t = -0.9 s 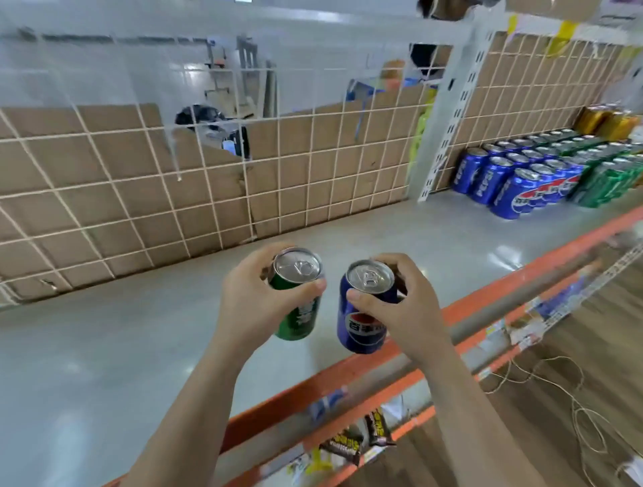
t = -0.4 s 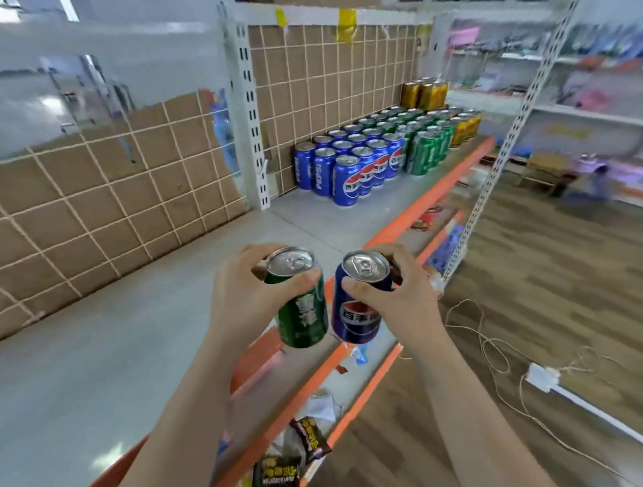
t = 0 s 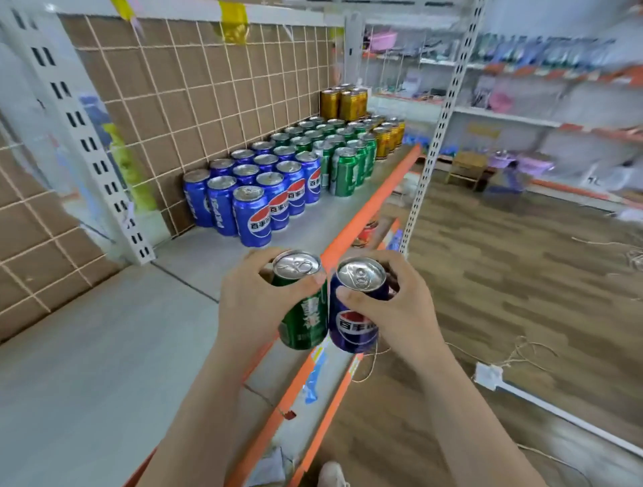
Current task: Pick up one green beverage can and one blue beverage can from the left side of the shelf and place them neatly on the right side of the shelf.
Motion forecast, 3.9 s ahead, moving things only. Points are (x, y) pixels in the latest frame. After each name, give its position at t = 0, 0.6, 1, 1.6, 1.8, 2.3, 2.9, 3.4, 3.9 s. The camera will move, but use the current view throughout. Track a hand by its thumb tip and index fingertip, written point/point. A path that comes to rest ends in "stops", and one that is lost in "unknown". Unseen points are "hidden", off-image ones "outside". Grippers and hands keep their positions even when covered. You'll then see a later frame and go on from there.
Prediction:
green Sprite can: (300, 300) (317, 208) (315, 192) (341, 193) (353, 188) (398, 196) (417, 141) (386, 136) (378, 144)
blue Pepsi can: (358, 305) (364, 218) (348, 182) (332, 181) stops
left hand: (328, 278)/(305, 256) (334, 194)/(313, 179) (323, 181)/(303, 170) (348, 179)/(318, 181) (360, 178)/(332, 174) (408, 175)/(373, 171) (419, 125)/(405, 119) (392, 137)/(385, 130) (384, 140)/(380, 132)
right hand: (334, 294)/(353, 265) (351, 208)/(363, 190) (338, 177)/(343, 160) (327, 173)/(320, 159) (330, 173)/(319, 155) (400, 203)/(373, 181) (414, 150)/(398, 134) (386, 141)/(373, 117) (378, 148)/(363, 127)

